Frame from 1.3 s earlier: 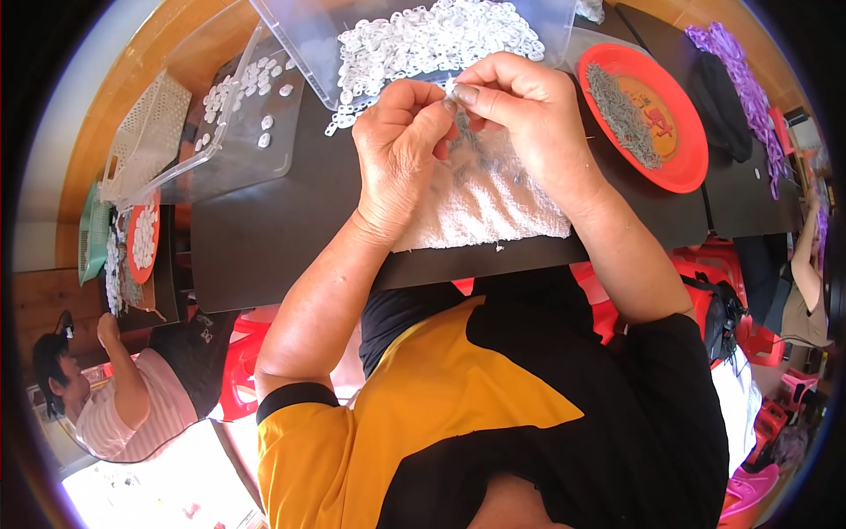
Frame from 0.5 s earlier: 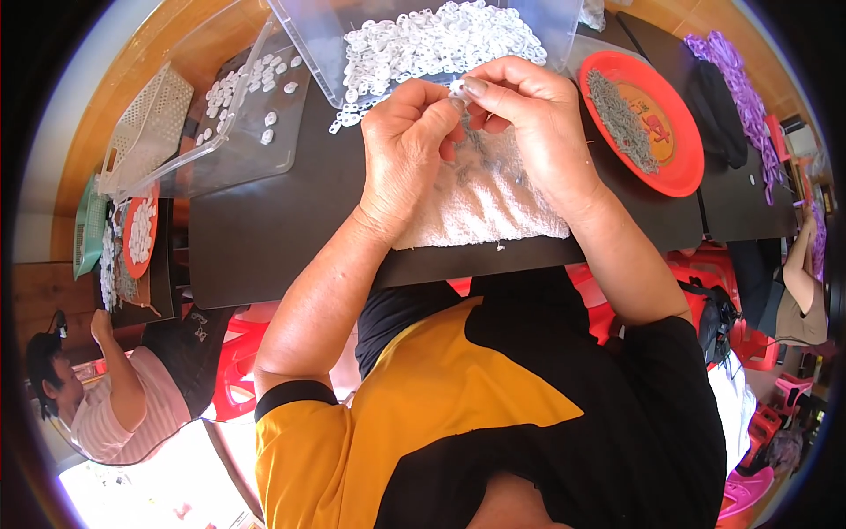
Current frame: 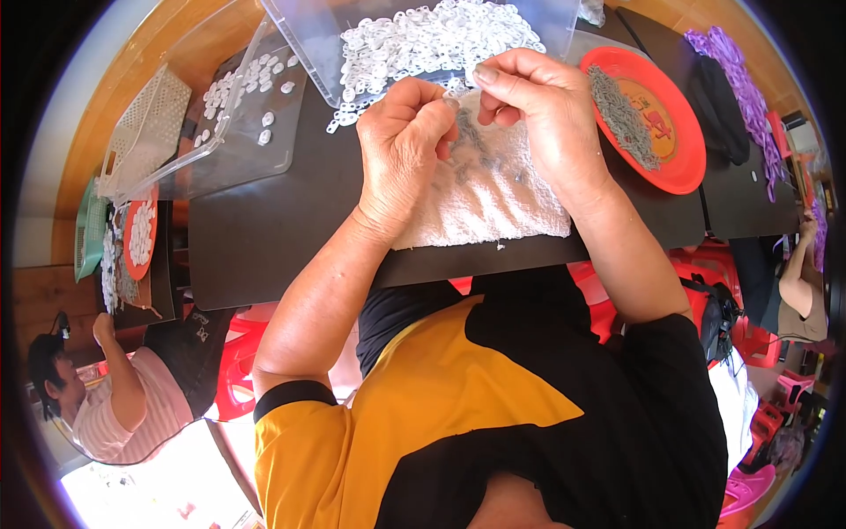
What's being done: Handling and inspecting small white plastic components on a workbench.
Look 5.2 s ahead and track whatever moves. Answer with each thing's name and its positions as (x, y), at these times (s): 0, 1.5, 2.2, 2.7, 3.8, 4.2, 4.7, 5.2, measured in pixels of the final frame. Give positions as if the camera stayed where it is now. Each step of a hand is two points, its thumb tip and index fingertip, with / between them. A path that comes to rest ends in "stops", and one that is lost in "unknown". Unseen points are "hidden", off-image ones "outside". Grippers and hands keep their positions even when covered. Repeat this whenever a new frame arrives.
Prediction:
small white plastic component: (471, 77) (464, 83) (467, 80) (465, 104) (406, 90) hidden hidden hidden
left hand: (448, 101)/(455, 107) (459, 95)/(462, 105) (466, 99)/(463, 101) (481, 128)/(466, 90) (419, 99)/(405, 76) (149, 48)/(135, 44) (500, 114)/(502, 107) (469, 60)/(462, 50)
right hand: (481, 71)/(477, 81) (477, 75)/(476, 89) (482, 70)/(479, 84) (475, 91)/(481, 114) (472, 67)/(466, 91) (519, 28)/(518, 50) (598, 35)/(589, 59) (497, 68)/(486, 51)

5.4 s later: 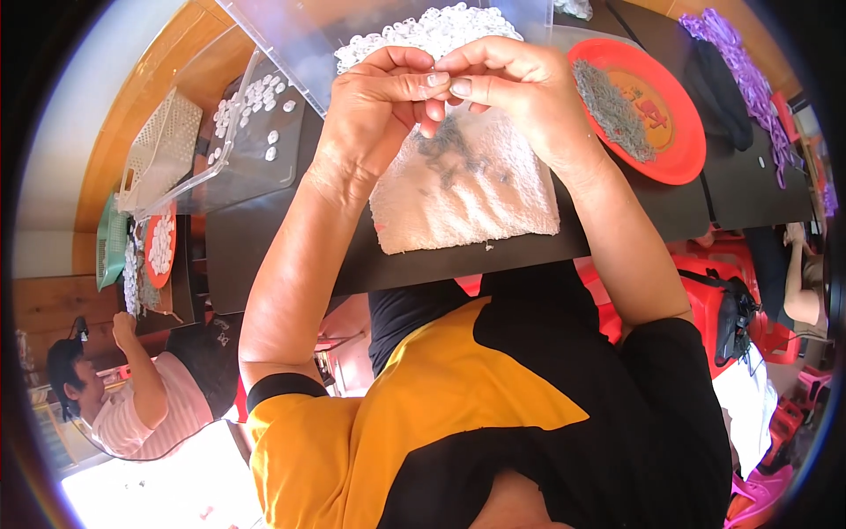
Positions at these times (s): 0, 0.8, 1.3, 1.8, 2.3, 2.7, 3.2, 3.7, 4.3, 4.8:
small white plastic component: hidden hidden hidden hidden (445, 84) (439, 90) (454, 98) (440, 96) (458, 72) (456, 73)
left hand: (435, 73)/(431, 63) (435, 93)/(429, 88) (439, 88)/(437, 83) (431, 85)/(428, 84) (442, 91)/(437, 81) (447, 99)/(436, 81) (473, 117)/(454, 115) (437, 106)/(439, 112) (460, 131)/(456, 120) (450, 123)/(446, 114)
right hand: (459, 82)/(446, 72) (471, 72)/(466, 77) (482, 62)/(473, 63) (480, 60)/(472, 63) (456, 78)/(455, 79) (450, 85)/(447, 83) (452, 81)/(451, 79) (451, 98)/(446, 94) (466, 70)/(461, 68) (465, 70)/(457, 68)

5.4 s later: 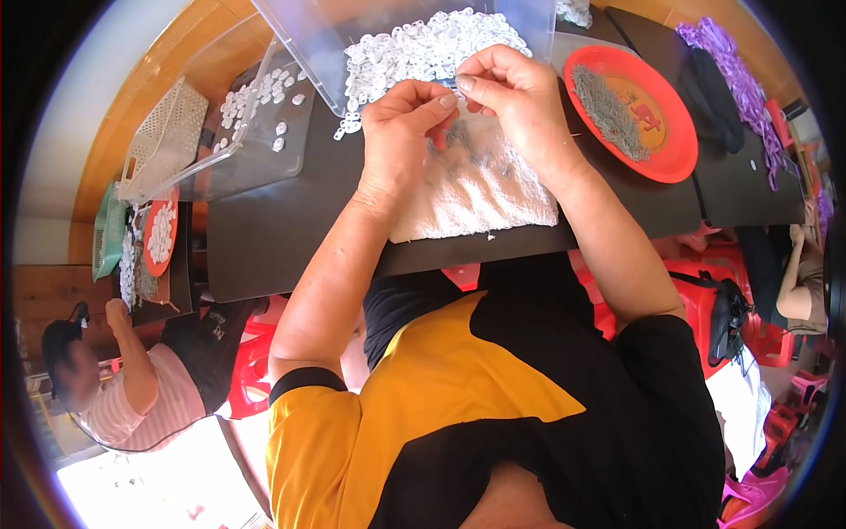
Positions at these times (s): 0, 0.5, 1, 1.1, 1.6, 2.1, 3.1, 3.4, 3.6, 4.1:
small white plastic component: (457, 90) (457, 97) (457, 98) (454, 97) (454, 101) (447, 102) (442, 105) (442, 98) stops
left hand: (448, 98)/(452, 99) (456, 103)/(455, 106) (445, 98)/(452, 106) (438, 96)/(445, 102) (445, 102)/(451, 106) (440, 102)/(443, 106) stops
right hand: (464, 84)/(462, 79) (464, 87)/(461, 82) (466, 86)/(462, 85) (466, 88)/(461, 86) (465, 98)/(462, 94) (465, 102)/(455, 95) (461, 111)/(451, 104) (465, 99)/(457, 91) (464, 99)/(461, 93) (453, 92)/(452, 97)

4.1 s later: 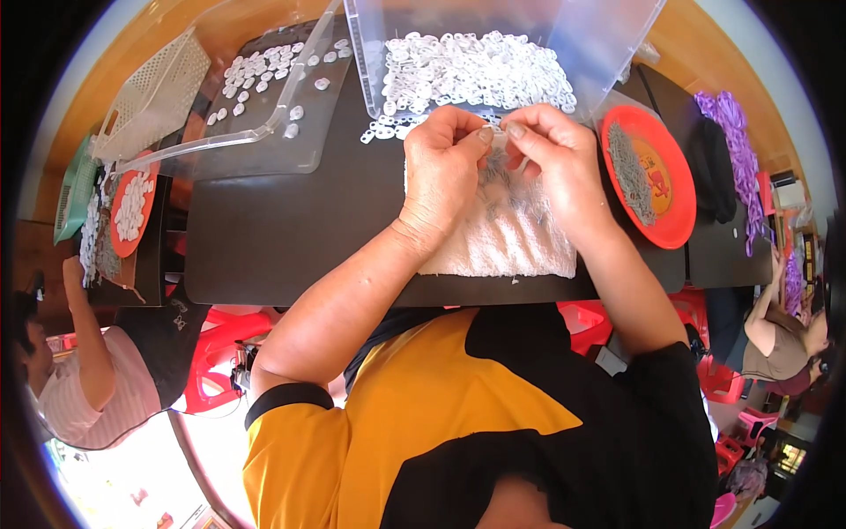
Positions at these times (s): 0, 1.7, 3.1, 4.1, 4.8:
small white plastic component: (497, 130) (468, 111) (494, 122) (513, 149) (515, 156)
white plastic cap with holes: hidden (546, 153) (511, 116) (515, 143) (516, 151)
left hand: (487, 134)/(484, 135) (469, 114)/(468, 116) (489, 126)/(485, 126) (527, 162)/(520, 134) (520, 170)/(517, 145)
right hand: (511, 127)/(506, 131) (554, 155)/(550, 137) (519, 118)/(514, 113) (536, 129)/(520, 114) (531, 143)/(524, 165)

